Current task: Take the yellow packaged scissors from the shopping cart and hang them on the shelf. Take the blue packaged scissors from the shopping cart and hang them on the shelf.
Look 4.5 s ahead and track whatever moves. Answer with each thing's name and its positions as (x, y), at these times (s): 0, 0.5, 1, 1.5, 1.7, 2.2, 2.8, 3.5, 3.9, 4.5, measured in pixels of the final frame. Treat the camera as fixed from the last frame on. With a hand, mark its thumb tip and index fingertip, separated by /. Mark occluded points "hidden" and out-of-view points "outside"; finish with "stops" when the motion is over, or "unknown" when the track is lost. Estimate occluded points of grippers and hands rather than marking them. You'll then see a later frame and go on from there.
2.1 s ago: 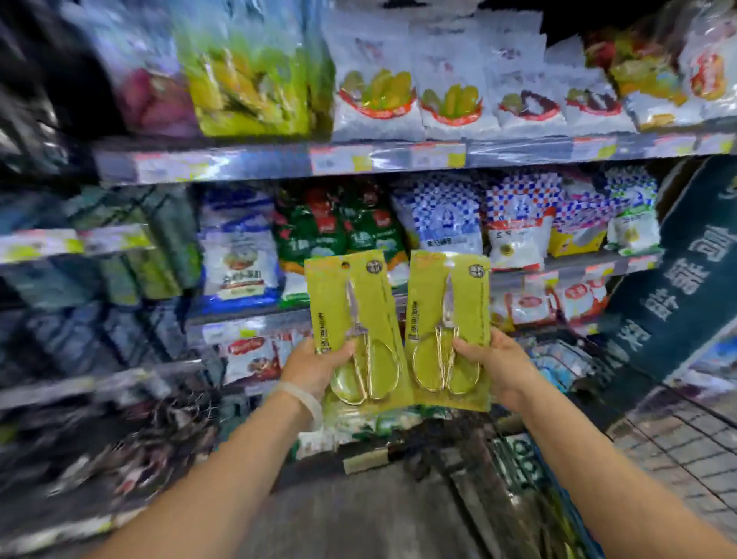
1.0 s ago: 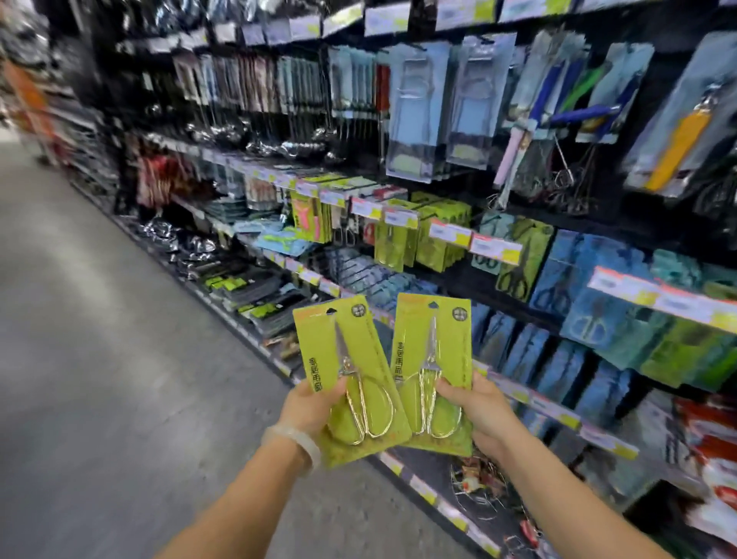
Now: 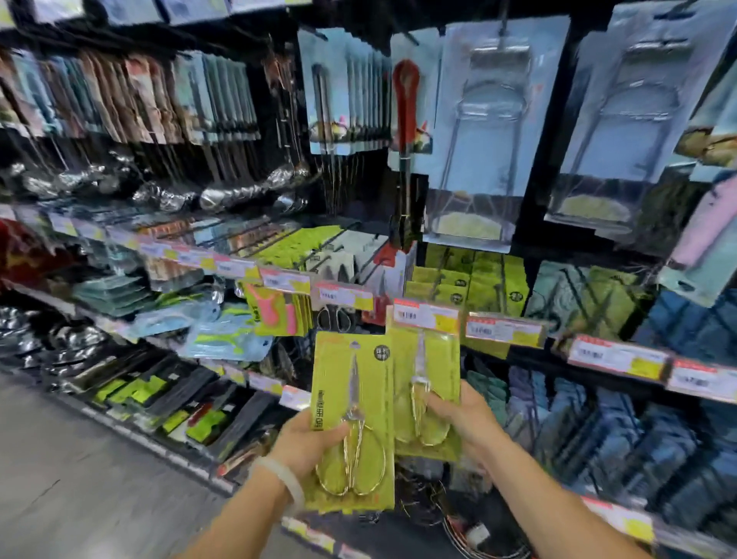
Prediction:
yellow packaged scissors: (352, 421) (350, 404) (369, 406) (408, 387) (421, 389) (419, 390) (419, 366) (421, 343) (421, 343) hidden
yellow packaged scissors: (423, 382) (423, 363) (427, 337) hidden hidden hidden hidden hidden hidden hidden
left hand: (351, 427)/(348, 414) (350, 405)/(346, 394) (370, 408)/(366, 400) (408, 374)/(387, 380) (408, 377)/(391, 379) (407, 385)/(410, 391) (405, 362)/(406, 368) (427, 419)/(412, 393) (610, 518)/(619, 465) outside
right hand: (417, 392)/(424, 379) (418, 372)/(424, 362) (426, 367)/(429, 377) (419, 432)/(417, 421) (426, 435)/(428, 427) (427, 443)/(428, 431) (417, 414)/(420, 407) (442, 431)/(466, 423) (652, 558)/(672, 524) unknown

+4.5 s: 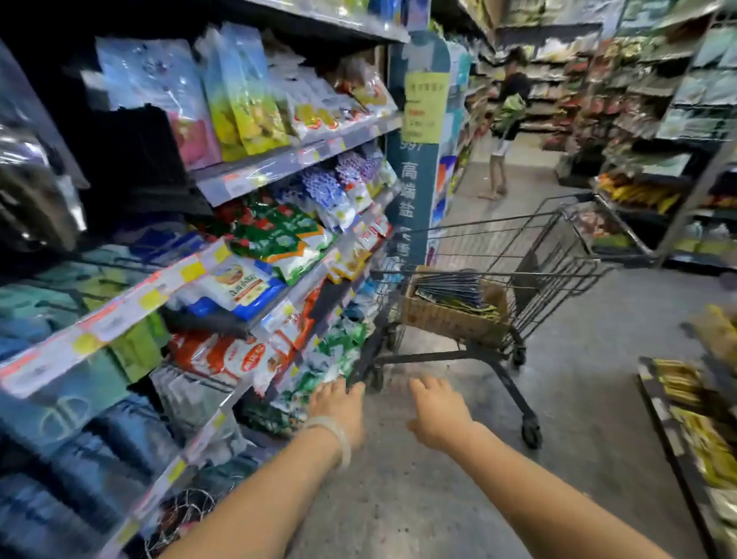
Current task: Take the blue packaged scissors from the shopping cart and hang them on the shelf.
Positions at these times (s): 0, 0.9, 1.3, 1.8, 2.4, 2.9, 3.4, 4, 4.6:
blue packaged scissors: hidden (452, 278) (452, 278) (452, 278) (453, 281) (448, 294) (434, 276) (401, 241) (363, 389)
blue packaged scissors: hidden hidden hidden hidden hidden (460, 278) (457, 275) (426, 221) (357, 336)
left hand: (363, 419)/(358, 382) (437, 251)/(435, 239) (440, 243)/(436, 233) (445, 265)/(439, 266) (452, 270)/(452, 275) (440, 283)/(435, 291) (426, 262)/(426, 273) (400, 236)/(400, 238) (369, 371)/(360, 400)
right hand: (408, 416)/(411, 382) (458, 263)/(464, 251) (459, 250)/(462, 243) (460, 260)/(464, 261) (458, 266)/(464, 271) (461, 274)/(468, 275) (460, 273)/(463, 273) (441, 230)/(437, 226) (383, 339)/(374, 338)

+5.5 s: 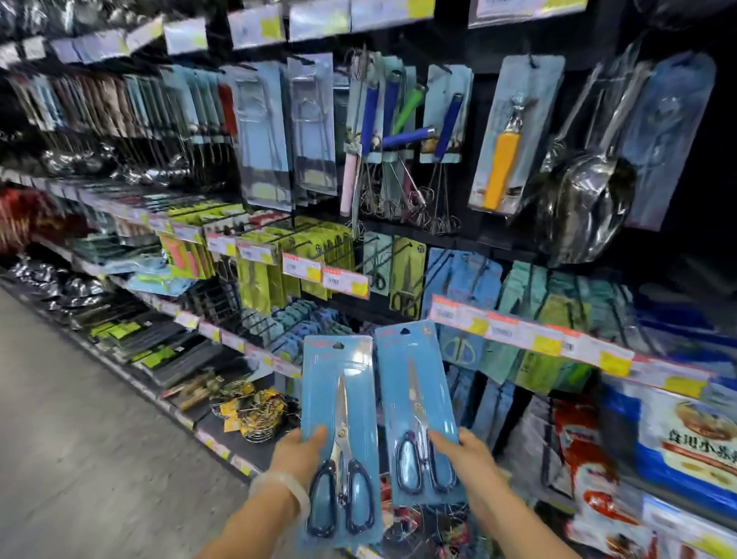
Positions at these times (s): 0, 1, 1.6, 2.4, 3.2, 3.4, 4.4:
blue packaged scissors: (341, 439) (332, 389) (343, 394) (396, 379) (420, 350) (420, 350) hidden
blue packaged scissors: (418, 413) (399, 374) (411, 354) (411, 354) hidden hidden hidden
left hand: (322, 428)/(326, 438) (315, 362)/(313, 366) (327, 369)/(329, 373) (379, 365)/(372, 367) (387, 379)/(375, 369) (415, 423)/(427, 392) outside
right hand: (426, 427)/(434, 425) (387, 392)/(400, 394) (411, 369)/(420, 388) (398, 377)/(402, 366) (424, 382)/(448, 390) (440, 434)/(464, 422) unknown

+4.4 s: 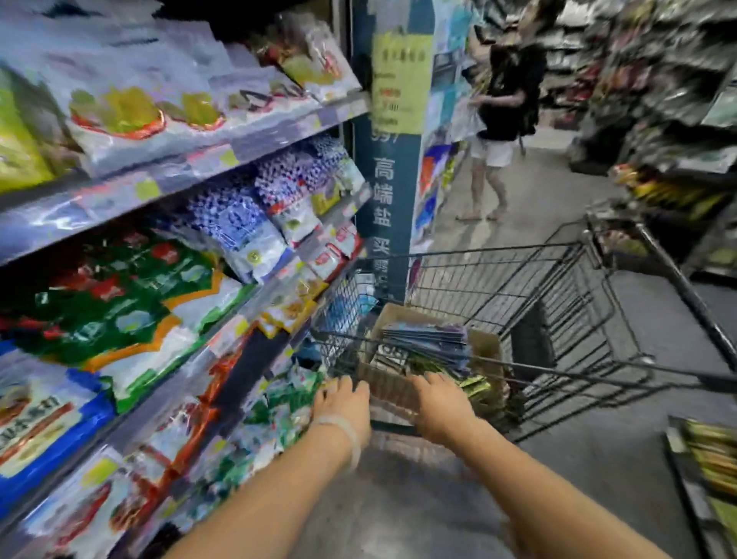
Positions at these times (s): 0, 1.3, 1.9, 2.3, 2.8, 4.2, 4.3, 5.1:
blue packaged scissors: (426, 335) (426, 335) (426, 346) (419, 359) (403, 333) outside outside hidden
blue packaged scissors: hidden hidden (439, 318) (437, 333) (436, 327) outside outside outside
left hand: (362, 416)/(360, 379) (421, 327)/(406, 321) (421, 344)/(415, 357) (403, 349)/(403, 358) (395, 324)/(393, 329) outside unknown
right hand: (412, 413)/(414, 381) (436, 326)/(440, 318) (437, 323)/(438, 324) (432, 335)/(444, 330) (436, 328)/(443, 325) outside outside outside

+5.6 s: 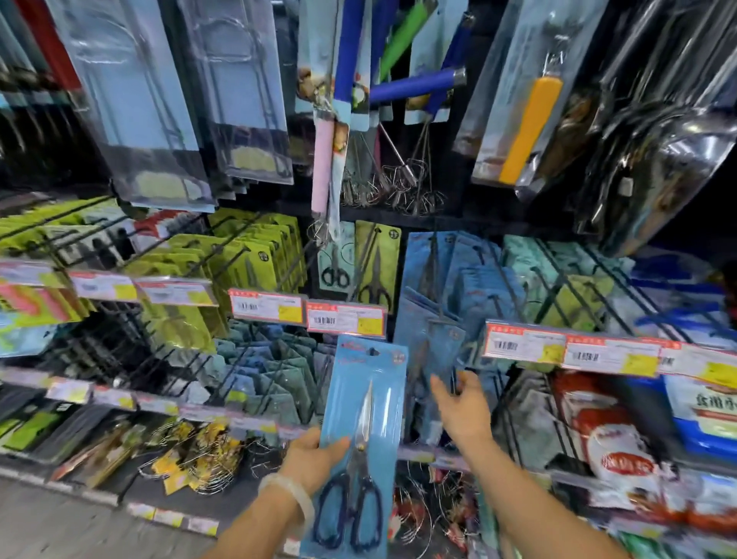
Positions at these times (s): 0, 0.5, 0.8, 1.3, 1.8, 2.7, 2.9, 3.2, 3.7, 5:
blue packaged scissors: (358, 448) (363, 439) (389, 431) (410, 429) (417, 396) (433, 364) stops
blue packaged scissors: (436, 369) (424, 349) (429, 329) (429, 329) hidden hidden hidden hidden hidden hidden
left hand: (354, 438)/(354, 435) (354, 431)/(356, 422) (384, 426)/(386, 419) (403, 428)/(404, 423) (405, 397)/(402, 400) (480, 480)/(481, 427) outside/(642, 502) outside outside outside
right hand: (433, 374)/(455, 372) (391, 353)/(416, 322) (410, 401)/(412, 386) (429, 416)/(428, 399) (431, 386)/(432, 372) (516, 495)/(532, 456) outside/(684, 533) outside unknown

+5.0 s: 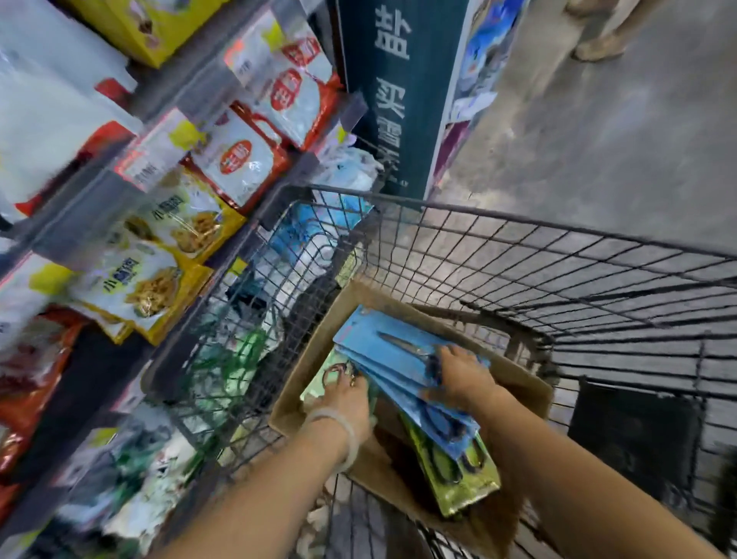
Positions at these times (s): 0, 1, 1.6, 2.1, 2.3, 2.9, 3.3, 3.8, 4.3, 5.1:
blue packaged scissors: (411, 365) (373, 409) (349, 397) (104, 473) outside hidden hidden hidden hidden hidden
blue packaged scissors: hidden (424, 367) (419, 378) (192, 398) outside hidden hidden hidden hidden hidden
left hand: (373, 412)/(359, 382) (343, 407)/(344, 411) (319, 394)/(325, 400) (27, 524)/(65, 501) outside unknown
right hand: (417, 392)/(435, 347) (420, 400)/(437, 344) (404, 384)/(417, 372) (219, 414)/(216, 405) outside unknown

